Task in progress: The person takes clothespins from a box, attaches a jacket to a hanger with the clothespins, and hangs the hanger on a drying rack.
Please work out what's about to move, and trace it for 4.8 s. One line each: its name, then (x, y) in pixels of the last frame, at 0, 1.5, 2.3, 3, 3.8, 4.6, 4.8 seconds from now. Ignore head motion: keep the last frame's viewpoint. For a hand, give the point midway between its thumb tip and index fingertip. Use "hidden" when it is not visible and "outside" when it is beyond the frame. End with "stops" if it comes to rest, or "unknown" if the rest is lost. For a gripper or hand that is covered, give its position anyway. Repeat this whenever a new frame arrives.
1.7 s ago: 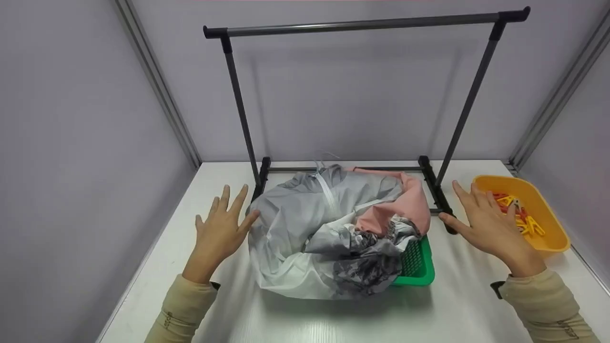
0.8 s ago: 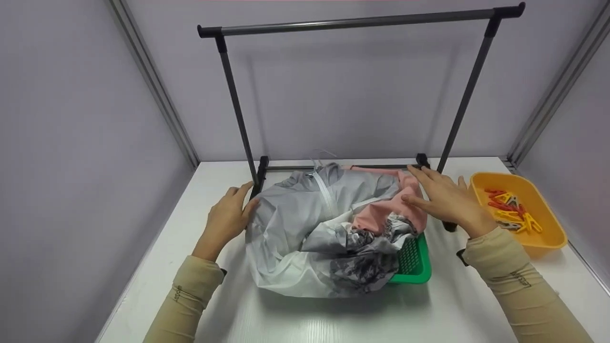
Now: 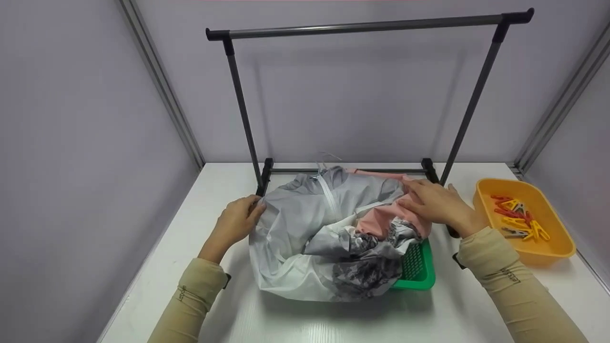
left hand: (262, 204) (259, 204) (255, 196) (253, 191) (250, 186) (244, 180) (244, 180)
right hand: (399, 190) (397, 192) (398, 190) (404, 184) (403, 180) (410, 178) (412, 178)

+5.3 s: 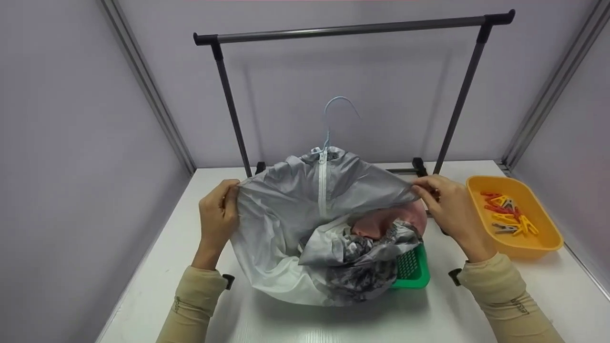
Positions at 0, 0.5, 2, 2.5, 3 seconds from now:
left hand: (238, 186) (237, 191) (242, 202) stops

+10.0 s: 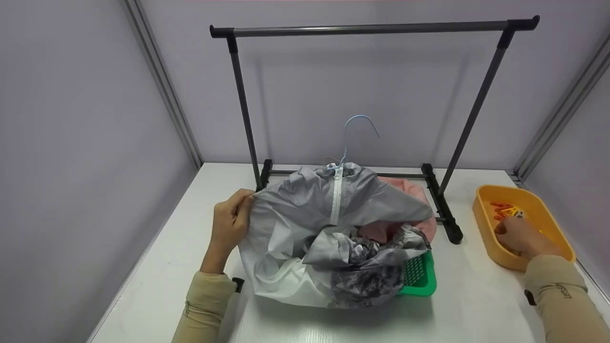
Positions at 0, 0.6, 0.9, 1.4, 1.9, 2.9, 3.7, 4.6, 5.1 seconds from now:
yellow clothespin: hidden hidden (497, 217) (495, 205) (496, 199) (471, 184) (440, 174) (418, 172) (408, 172)
right hand: (497, 238) (492, 226) (493, 218) (491, 208) (494, 200) (467, 182) (439, 174) (419, 173) (409, 174)

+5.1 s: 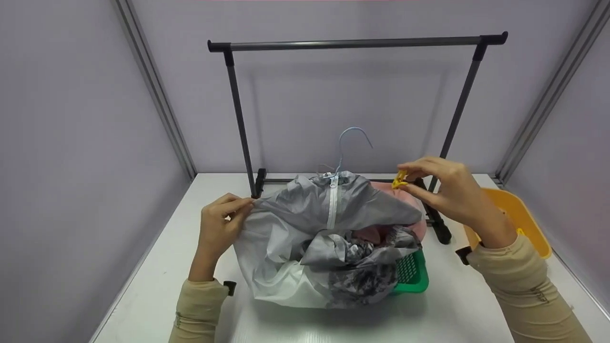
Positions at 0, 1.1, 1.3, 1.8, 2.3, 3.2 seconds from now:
yellow clothespin: (399, 179) (357, 182) (351, 182) (341, 183) (332, 182) hidden
right hand: (400, 181) (360, 182) (354, 183) (342, 184) (334, 183) unknown

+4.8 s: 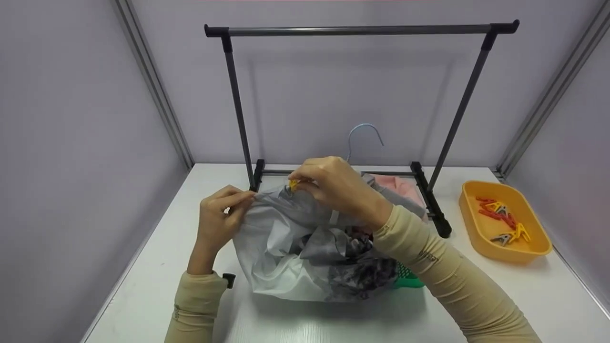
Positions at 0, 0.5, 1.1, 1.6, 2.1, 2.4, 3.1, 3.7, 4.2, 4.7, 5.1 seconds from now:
yellow clothespin: (294, 184) (286, 187) stops
right hand: (291, 184) (282, 187) (276, 182) (275, 181) (272, 184) (272, 186) (283, 182) (299, 179) (318, 174) (353, 168) (386, 161)

